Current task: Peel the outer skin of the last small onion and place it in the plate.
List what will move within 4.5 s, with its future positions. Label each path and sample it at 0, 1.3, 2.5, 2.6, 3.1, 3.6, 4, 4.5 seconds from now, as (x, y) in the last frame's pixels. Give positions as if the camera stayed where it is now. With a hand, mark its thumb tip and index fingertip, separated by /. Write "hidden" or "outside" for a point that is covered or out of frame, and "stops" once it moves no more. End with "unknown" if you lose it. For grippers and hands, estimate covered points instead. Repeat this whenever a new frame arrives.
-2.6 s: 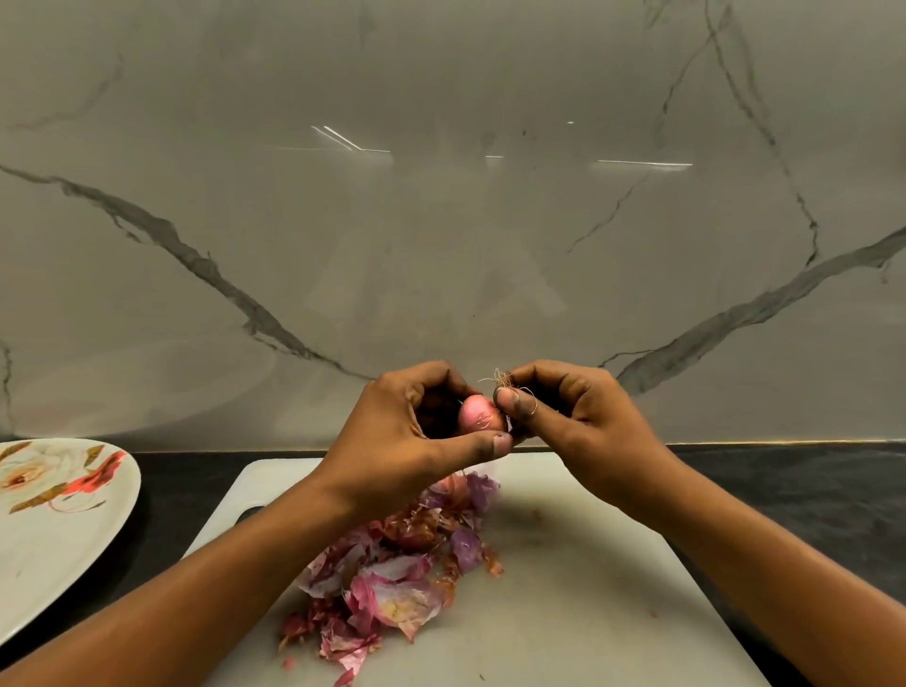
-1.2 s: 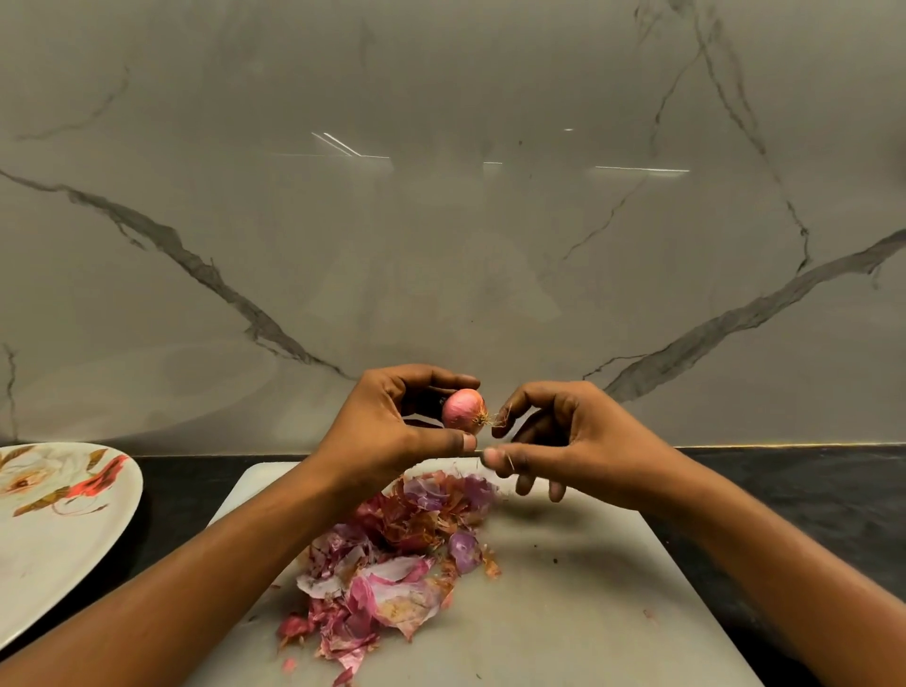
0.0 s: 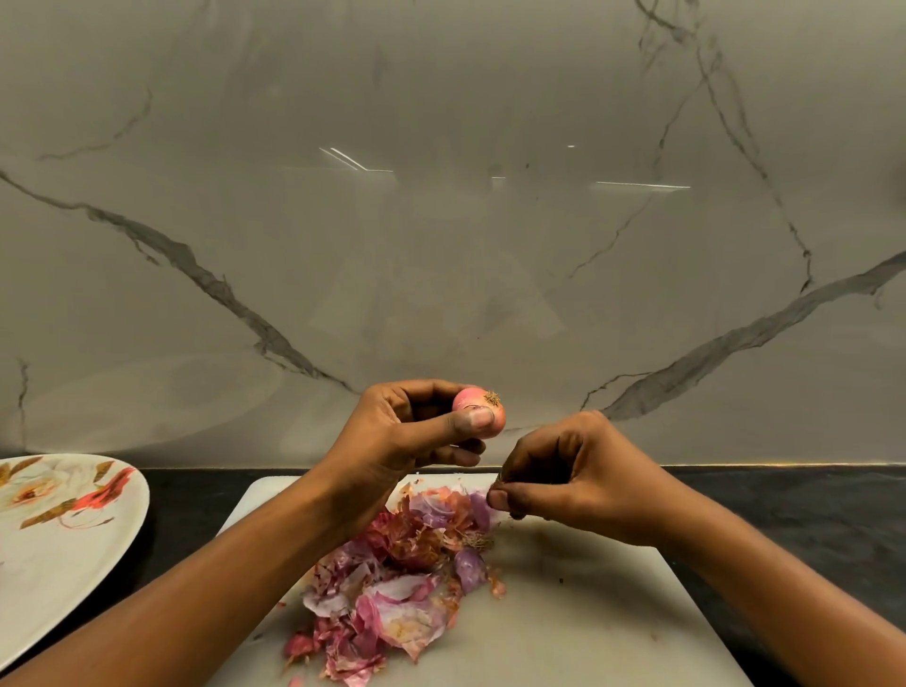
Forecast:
small red onion: (480, 411) (503, 422) (508, 436) (506, 438) (509, 443) (497, 446) (508, 424) (526, 405)
left hand: (478, 422)/(484, 400) (485, 423)/(482, 413) (484, 439)/(482, 442) (489, 459)/(484, 455) (491, 440)/(499, 422) (478, 424)/(485, 427) (465, 407)/(472, 409) (466, 430)/(468, 436)
right hand: (499, 490)/(501, 493) (501, 465)/(498, 398) (519, 460)/(488, 410) (514, 464)/(486, 414) (515, 454)/(486, 423) (511, 454)/(479, 423) (532, 438)/(495, 399) (542, 407)/(512, 383)

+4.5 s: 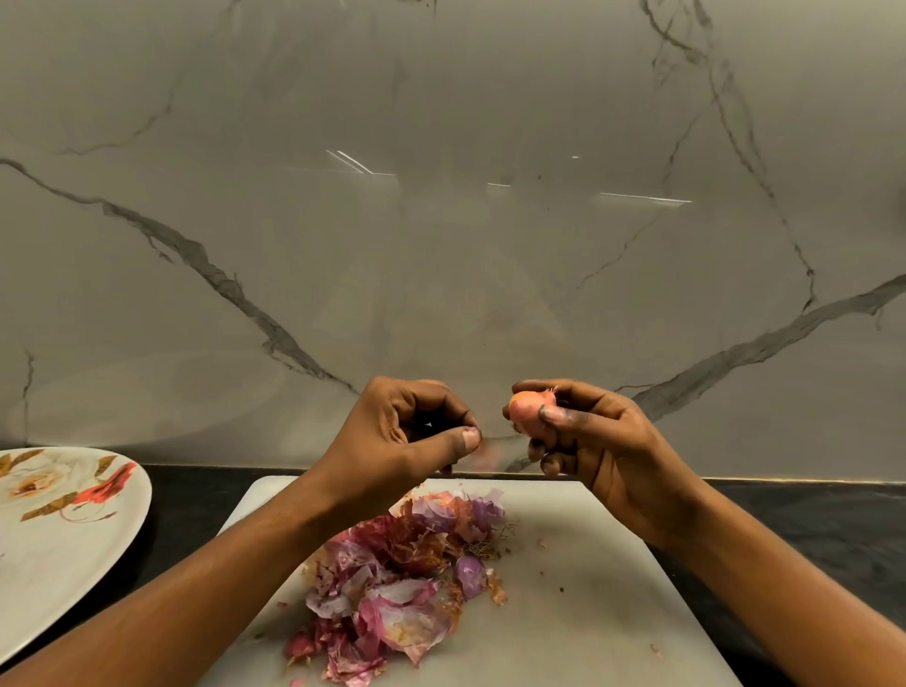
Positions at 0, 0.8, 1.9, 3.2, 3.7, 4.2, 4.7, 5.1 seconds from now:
small red onion: (532, 412) (507, 431) (513, 431) (520, 422) (510, 435) (531, 409) (514, 435) (508, 433)
left hand: (473, 435)/(474, 442) (490, 433)/(486, 430) (491, 455)/(486, 456) (488, 421)/(488, 446) (478, 426)/(475, 440) (461, 422)/(462, 430) (493, 433)/(490, 443) (489, 425)/(486, 447)
right hand: (548, 415)/(518, 391) (523, 462)/(502, 398) (513, 461)/(512, 405) (520, 446)/(502, 387) (520, 459)/(507, 410) (539, 425)/(522, 378) (517, 455)/(502, 404) (521, 463)/(502, 400)

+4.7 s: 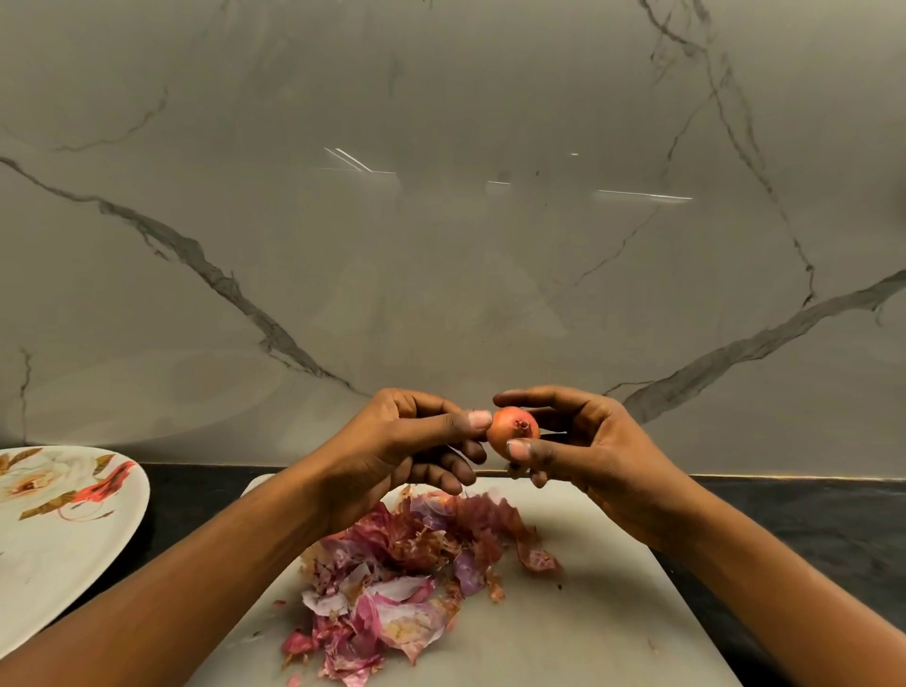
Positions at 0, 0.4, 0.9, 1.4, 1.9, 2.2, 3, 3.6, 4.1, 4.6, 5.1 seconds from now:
left hand: (490, 431)/(488, 440) (486, 422)/(483, 444) (477, 409)/(477, 422) (490, 434)/(493, 419) (476, 417)/(482, 426) (480, 425)/(486, 401) (464, 405)/(471, 397) (484, 428)/(480, 422) (478, 427)/(487, 422) (476, 420)/(480, 417) (473, 423)/(479, 420)
right hand: (515, 452)/(500, 401) (519, 460)/(500, 398) (518, 451)/(504, 393) (514, 457)/(504, 400) (524, 450)/(501, 399) (521, 441)/(506, 394) (522, 425)/(505, 394) (531, 415)/(506, 387) (528, 434)/(502, 393) (525, 440)/(506, 389) (524, 444)/(506, 391)

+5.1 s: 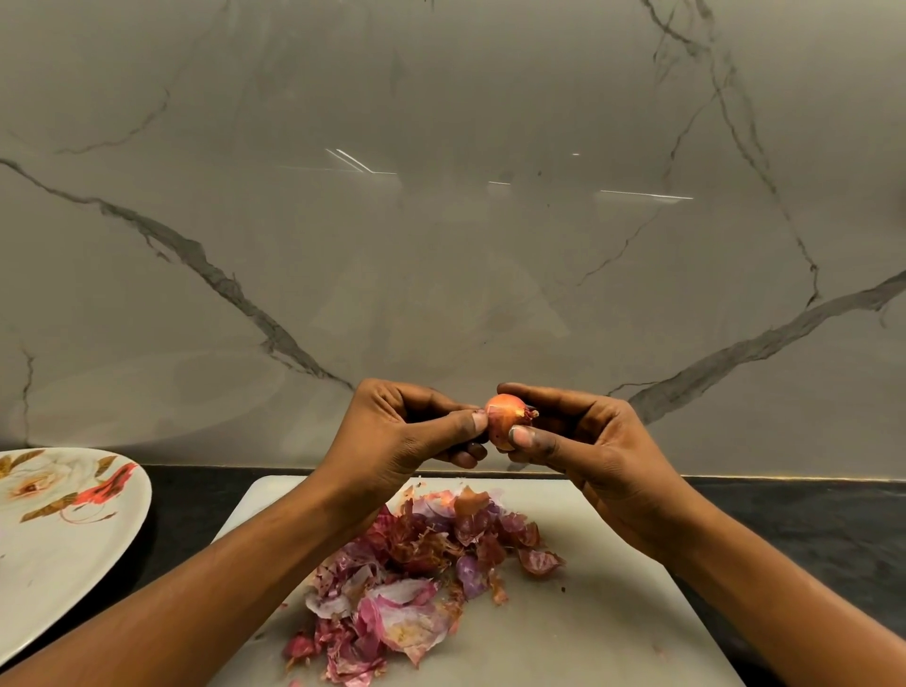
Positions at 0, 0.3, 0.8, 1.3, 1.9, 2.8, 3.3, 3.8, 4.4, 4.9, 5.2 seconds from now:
small red onion: (508, 421) (506, 419) (517, 414) (521, 415) (503, 431) (495, 462) (484, 442) (488, 427) (498, 441) (498, 440) (490, 426)
left hand: (476, 424)/(481, 421) (474, 419)/(477, 421) (477, 429)/(478, 428) (479, 441)/(472, 431) (508, 467)/(505, 413) (493, 488)/(506, 442) (485, 474)/(492, 420) (484, 440)/(492, 421) (493, 454)/(505, 431) (491, 450)/(505, 431) (483, 427)/(495, 428)
right hand: (527, 446)/(509, 393) (526, 444)/(507, 391) (515, 438)/(503, 393) (524, 433)/(509, 398) (509, 452)/(516, 418) (524, 464)/(510, 449) (538, 442)/(523, 447) (517, 442)/(511, 424) (530, 441)/(509, 432) (534, 438)/(512, 431) (522, 443)/(506, 408)

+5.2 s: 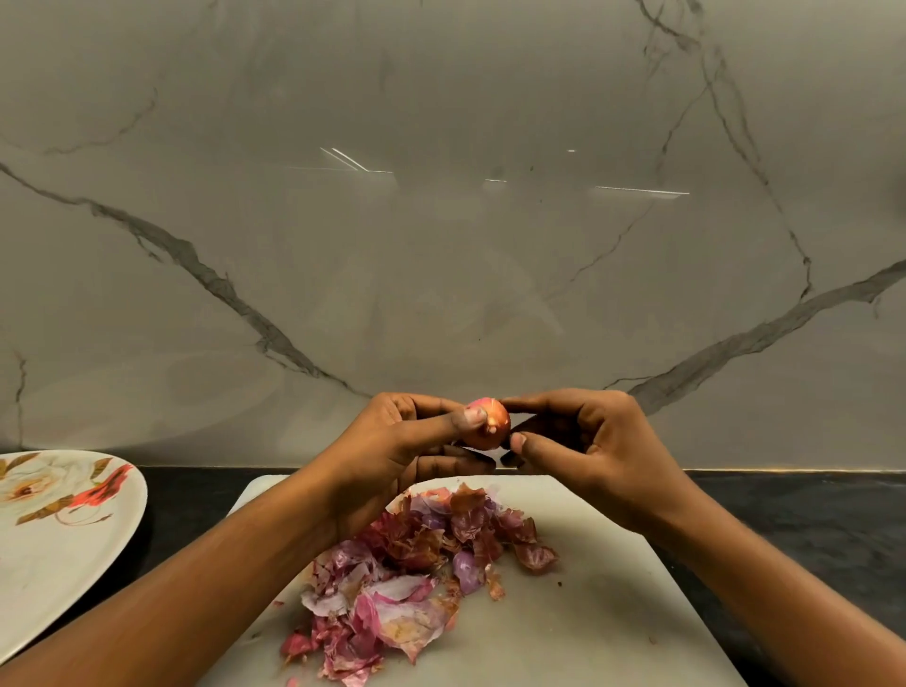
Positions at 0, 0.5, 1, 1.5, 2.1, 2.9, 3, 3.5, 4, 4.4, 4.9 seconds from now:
small red onion: (486, 422) (483, 433) (481, 410) (484, 417) (506, 424) (502, 432) (505, 431) (502, 431) (517, 413) (506, 434) (505, 432)
left hand: (478, 423)/(490, 424) (482, 416)/(491, 439) (467, 403)/(493, 418) (472, 401)/(498, 413) (475, 423)/(483, 411) (471, 426)/(479, 417) (477, 428)/(483, 416) (476, 420)/(479, 416) (478, 426)/(475, 419) (492, 439)/(491, 412) (488, 431)/(491, 411)
right hand: (517, 439)/(501, 404) (512, 440)/(502, 416) (516, 421)/(510, 410) (522, 428)/(514, 393) (503, 464)/(498, 396) (491, 465)/(489, 399) (493, 463)/(491, 398) (492, 466)/(492, 398) (515, 453)/(509, 386) (501, 466)/(493, 397) (502, 468)/(493, 400)

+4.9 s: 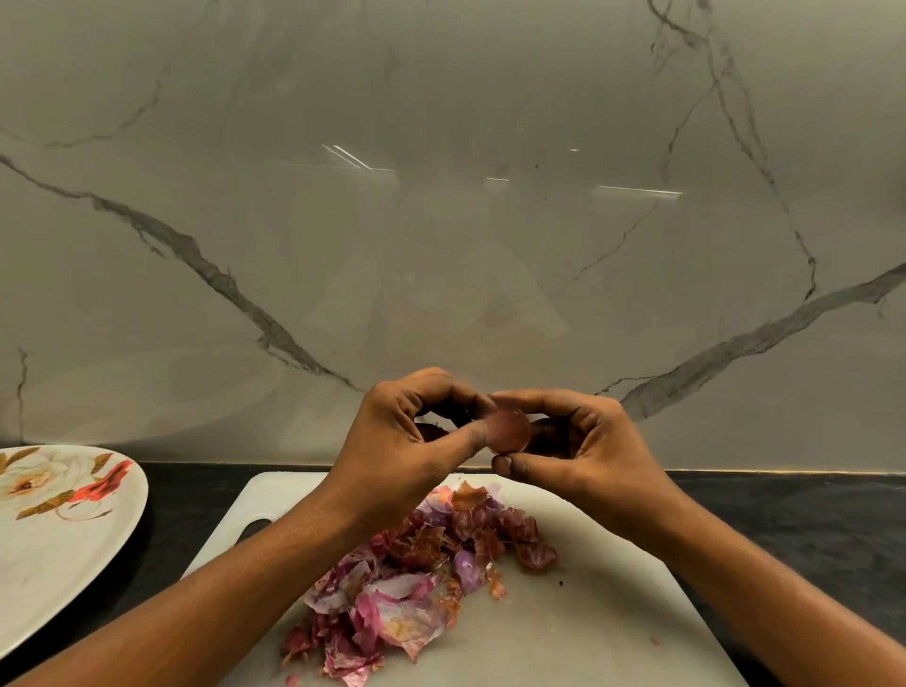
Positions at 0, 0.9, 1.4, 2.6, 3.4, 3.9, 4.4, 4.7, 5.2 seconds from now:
small red onion: (507, 431) (509, 428) (523, 411) (503, 435) (503, 431) (516, 413) (527, 404) (546, 388) (514, 413)
left hand: (490, 430)/(493, 409) (481, 415)/(490, 416) (472, 423)/(475, 421) (477, 431)/(479, 432) (477, 430)/(479, 427) (459, 418)/(465, 422) (460, 414)/(465, 421) (456, 421)/(460, 426) (470, 439)/(486, 430)
right hand: (504, 467)/(496, 399) (503, 466)/(498, 398) (518, 450)/(514, 387) (508, 467)/(497, 405) (505, 466)/(497, 400) (518, 440)/(512, 389) (520, 420)/(515, 382) (561, 391)/(531, 368) (513, 440)/(511, 390)

